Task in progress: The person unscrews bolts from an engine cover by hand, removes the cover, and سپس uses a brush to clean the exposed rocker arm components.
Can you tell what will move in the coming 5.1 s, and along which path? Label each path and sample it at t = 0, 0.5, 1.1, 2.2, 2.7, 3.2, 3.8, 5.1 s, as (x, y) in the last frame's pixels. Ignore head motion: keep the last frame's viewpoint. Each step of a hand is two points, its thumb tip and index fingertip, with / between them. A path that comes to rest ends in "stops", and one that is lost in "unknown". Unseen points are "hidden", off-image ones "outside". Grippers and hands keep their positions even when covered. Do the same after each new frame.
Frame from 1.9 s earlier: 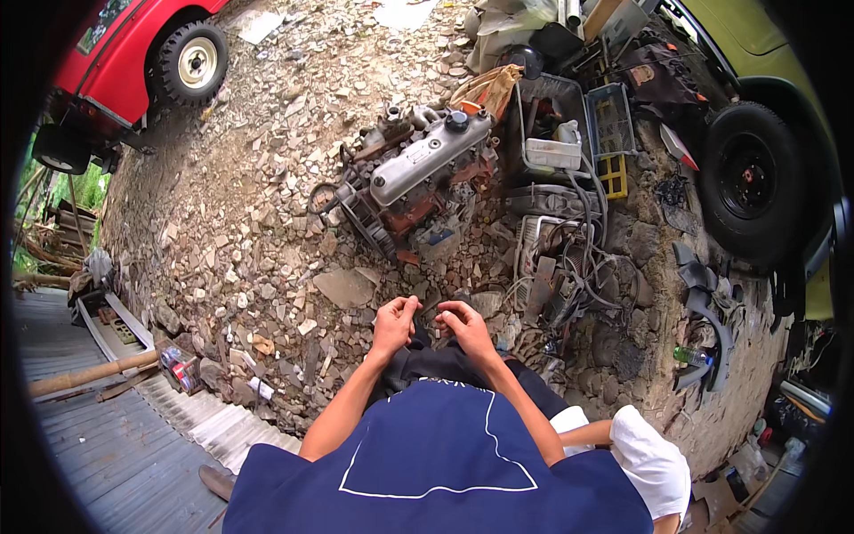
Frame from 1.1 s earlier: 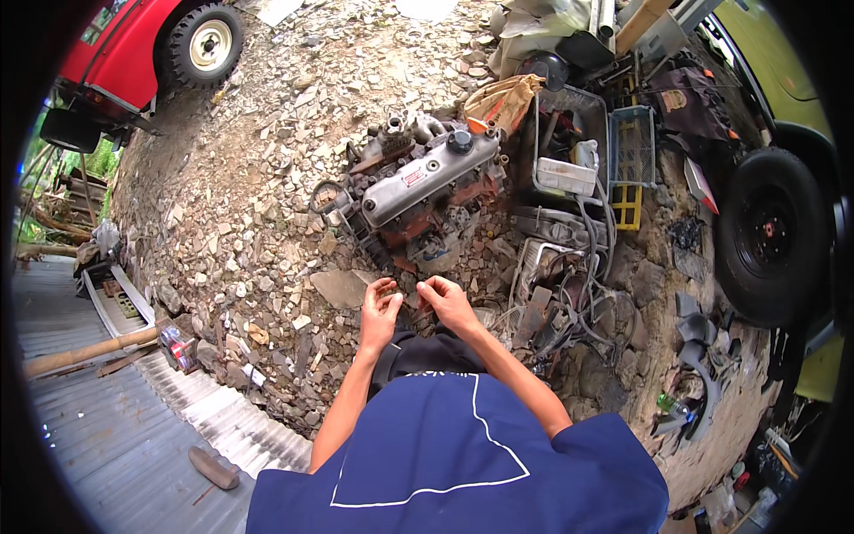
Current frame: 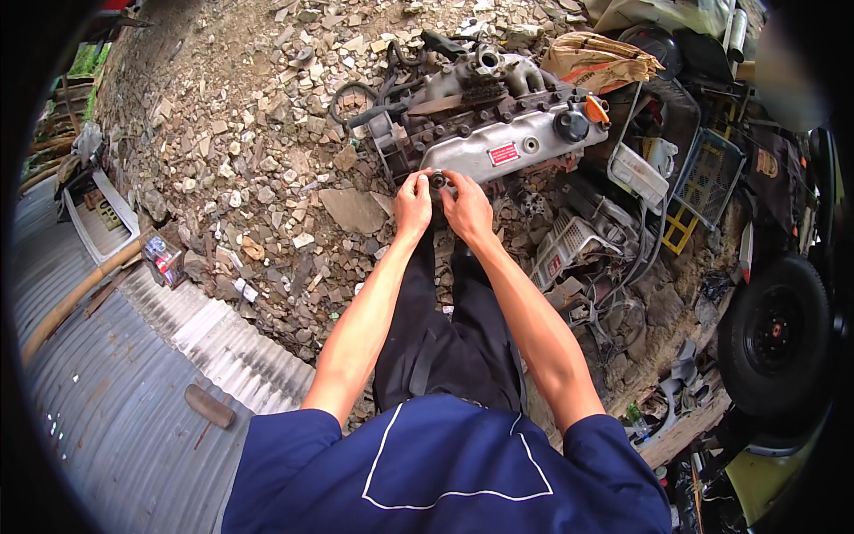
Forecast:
left hand: (423, 176)/(428, 171) (432, 194)/(423, 167) (433, 195)/(411, 154) (430, 198)/(421, 157) (427, 195)/(421, 154) (438, 192)/(431, 164) (440, 179)/(435, 172) (418, 194)/(430, 171)

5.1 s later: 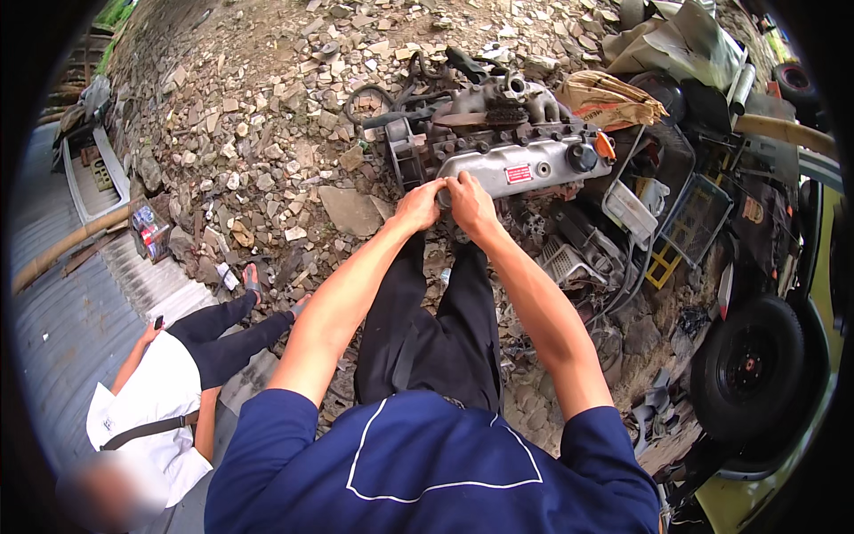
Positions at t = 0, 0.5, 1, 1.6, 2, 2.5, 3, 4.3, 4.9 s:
left hand: (432, 201)/(445, 182) (432, 205)/(447, 180) (434, 206)/(447, 180) (434, 206)/(446, 178) (433, 205)/(446, 179) (440, 198)/(440, 179) (438, 186)/(448, 191) (493, 179)/(486, 175) (521, 148)/(515, 143)
right hand: (453, 193)/(453, 185) (455, 190)/(458, 185) (454, 191)/(457, 186) (455, 197)/(451, 184) (454, 192)/(458, 184) (454, 203)/(453, 198) (448, 190)/(457, 191) (565, 205)/(566, 203) (600, 160)/(606, 166)

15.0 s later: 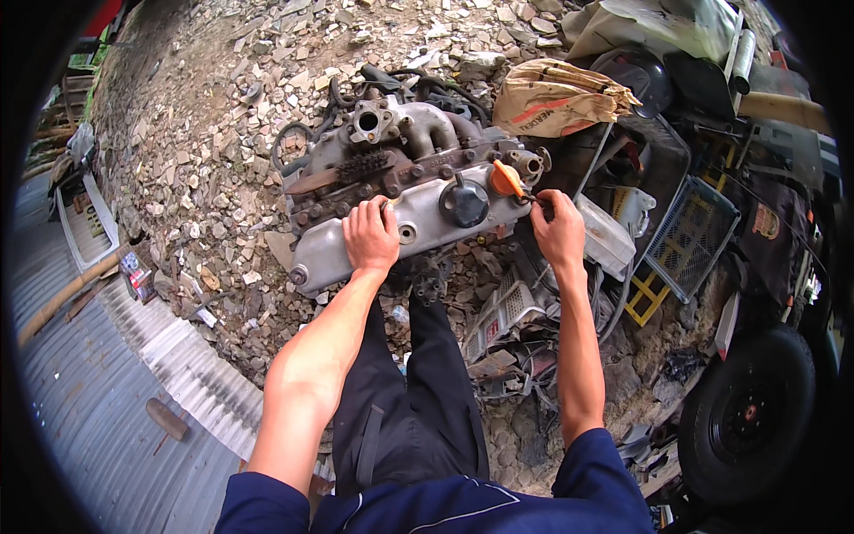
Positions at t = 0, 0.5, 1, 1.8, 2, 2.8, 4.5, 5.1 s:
long metal bolt: (532, 199) (493, 256) (446, 327) (312, 420) (304, 419) (325, 413) (325, 406) (337, 410)
left hand: (388, 206)/(383, 200) (388, 202)/(383, 194) (397, 283)/(402, 261) (296, 414)/(303, 395) (284, 414)/(290, 397) (301, 409)/(313, 396) (302, 406)/(314, 395) (320, 415)/(328, 401)
right hand: (537, 203)/(543, 197) (497, 267)/(501, 263) (449, 344)/(445, 325) (329, 443)/(330, 432) (321, 434)/(319, 417) (338, 423)/(340, 416) (339, 415)/(349, 408) (356, 413)/(355, 418)

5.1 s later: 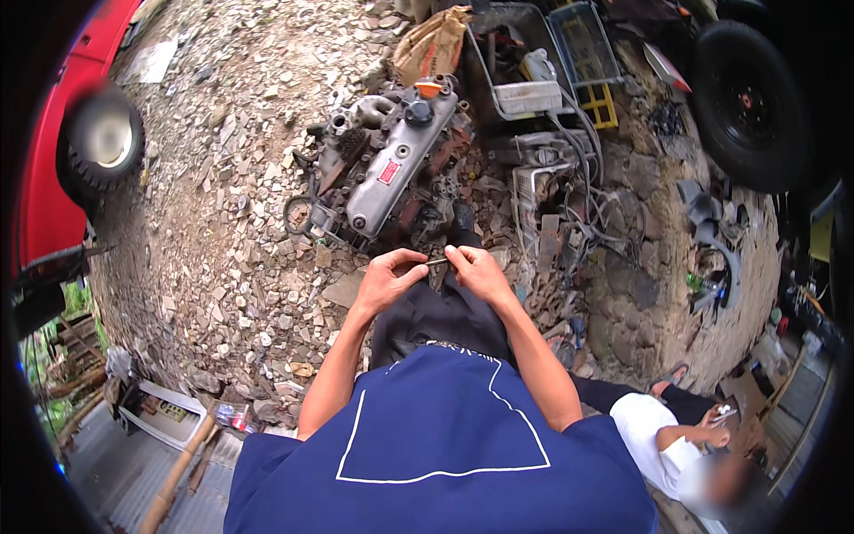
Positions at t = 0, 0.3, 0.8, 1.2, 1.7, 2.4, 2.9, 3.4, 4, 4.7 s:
long metal bolt: (435, 262) (449, 271) (426, 253) (418, 243) (451, 231) (597, 275) (654, 304) (671, 288) (677, 286) hidden
left hand: (425, 268)/(424, 260) (442, 278)/(439, 272) (423, 266)/(418, 263) (420, 251)/(413, 251) (452, 242)/(445, 241) (586, 273)/(570, 287) (629, 309)/(622, 316) (640, 317)/(637, 311) (642, 314)/(637, 314) (637, 305)/(631, 293)
right hand: (447, 250)/(454, 269) (460, 263)/(458, 268) (426, 247)/(426, 251) (420, 230)/(422, 236) (455, 227)/(449, 232) (596, 282)/(589, 277) (654, 305)/(651, 302) (671, 289)/(671, 287) (676, 287)/(673, 290) (698, 283)/(705, 291)

